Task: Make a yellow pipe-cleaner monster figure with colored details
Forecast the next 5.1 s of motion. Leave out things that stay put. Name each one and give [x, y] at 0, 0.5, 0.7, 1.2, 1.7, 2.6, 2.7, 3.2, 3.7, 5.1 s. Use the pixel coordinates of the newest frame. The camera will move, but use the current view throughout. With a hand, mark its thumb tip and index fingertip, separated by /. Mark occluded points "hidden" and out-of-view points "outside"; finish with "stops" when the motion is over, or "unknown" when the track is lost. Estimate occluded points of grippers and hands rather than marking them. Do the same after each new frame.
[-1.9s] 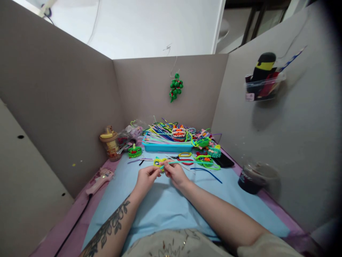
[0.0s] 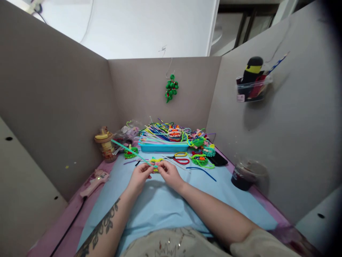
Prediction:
teal pipe cleaner: [136, 155] [154, 143] [153, 144] [165, 153] [170, 152] [175, 157] [177, 161] [180, 183] [177, 187] [172, 158]
left hand: [154, 167]/[154, 167] [156, 167]/[154, 172] [156, 170]/[154, 174] [161, 180]/[158, 184] [160, 175]/[158, 169] [158, 172]/[157, 172] [157, 171]/[156, 171] [154, 168]/[154, 168] [155, 169]/[155, 168] [159, 173]/[156, 180]
right hand: [159, 167]/[157, 169] [157, 170]/[158, 174] [158, 168]/[159, 171] [158, 174]/[158, 175] [159, 173]/[159, 174] [158, 167]/[158, 165] [158, 168]/[158, 166] [157, 173]/[154, 170] stops

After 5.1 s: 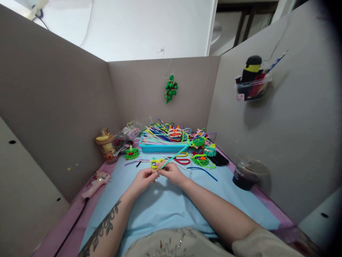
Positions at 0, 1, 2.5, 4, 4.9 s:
teal pipe cleaner: [172, 158] [170, 156] [170, 185] [169, 164] [167, 166]
left hand: [159, 174]/[157, 180] [160, 176]/[157, 173] [155, 169]/[151, 171] [162, 177]/[160, 176] [159, 173]/[156, 174]

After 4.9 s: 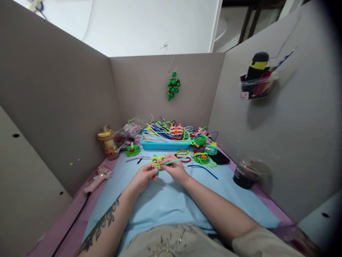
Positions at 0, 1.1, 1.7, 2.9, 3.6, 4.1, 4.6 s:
teal pipe cleaner: [168, 163] [167, 176] [167, 165] [166, 165] [163, 174] [163, 170] [164, 165]
right hand: [161, 166]/[161, 165] [159, 170]/[156, 167] [159, 169]/[159, 167] [160, 168]/[162, 168] [158, 173]/[155, 169] [159, 170]/[156, 167] [159, 170]/[158, 168]

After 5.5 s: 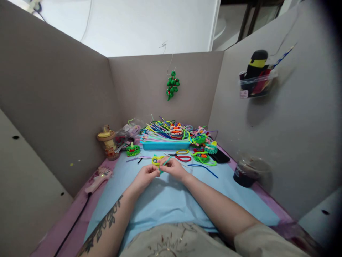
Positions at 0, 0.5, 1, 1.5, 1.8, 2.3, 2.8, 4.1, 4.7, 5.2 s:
teal pipe cleaner: [165, 163] [164, 164] [164, 165] [163, 167] [163, 165] [161, 167] [158, 172] [163, 170] [164, 172] [161, 168]
left hand: [161, 172]/[159, 175] [160, 168]/[159, 171] [159, 168]/[158, 170] [161, 171]/[160, 175] [161, 169]/[159, 173] [159, 165]/[156, 168] [157, 165]/[155, 165] [160, 171]/[161, 173] [162, 172]/[159, 177] [158, 166]/[157, 171]
right hand: [160, 168]/[161, 168] [161, 166]/[162, 165] [160, 168]/[160, 165] [159, 171]/[159, 171] [160, 169]/[161, 166] [161, 169]/[158, 168] [157, 172]/[153, 168] [160, 164]/[159, 164] [160, 165]/[160, 166] [162, 165]/[162, 165]

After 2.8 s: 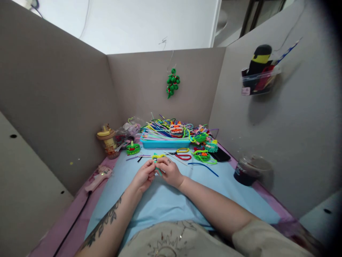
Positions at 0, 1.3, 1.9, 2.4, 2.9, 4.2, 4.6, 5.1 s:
teal pipe cleaner: [158, 171] [163, 169] [164, 171] [161, 167] [158, 166] [161, 169] [160, 167] [156, 162]
left hand: [157, 164]/[155, 164] [160, 169]/[161, 172] [162, 171]/[158, 176] [158, 165]/[157, 170] [156, 163]/[154, 168] [162, 168]/[160, 175] [160, 165]/[159, 172] [155, 161]/[153, 170]
right hand: [157, 170]/[153, 167] [160, 163]/[158, 163] [160, 164]/[160, 164] [162, 164]/[161, 164] [160, 167]/[157, 165] [160, 169]/[161, 170] [162, 166]/[160, 166] [159, 165]/[157, 162]

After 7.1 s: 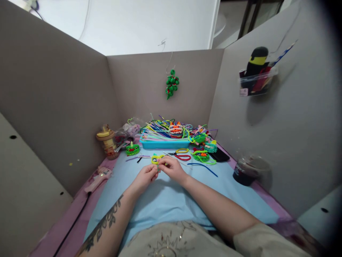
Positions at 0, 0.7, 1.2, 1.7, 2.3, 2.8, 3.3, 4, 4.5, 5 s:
left hand: [159, 166]/[157, 175] [160, 169]/[161, 174] [159, 166]/[161, 171] [160, 167]/[160, 173] [162, 167]/[162, 174] [161, 164]/[161, 168] [161, 167]/[162, 172] [161, 166]/[163, 169] [161, 169]/[159, 172] [157, 166]/[154, 172]
right hand: [159, 166]/[158, 168] [160, 164]/[159, 166] [160, 161]/[160, 164] [160, 164]/[158, 165] [161, 162]/[159, 166] [159, 161]/[156, 161] [160, 163]/[157, 164] [161, 161]/[160, 164] [160, 164]/[160, 167] [162, 158]/[161, 160]

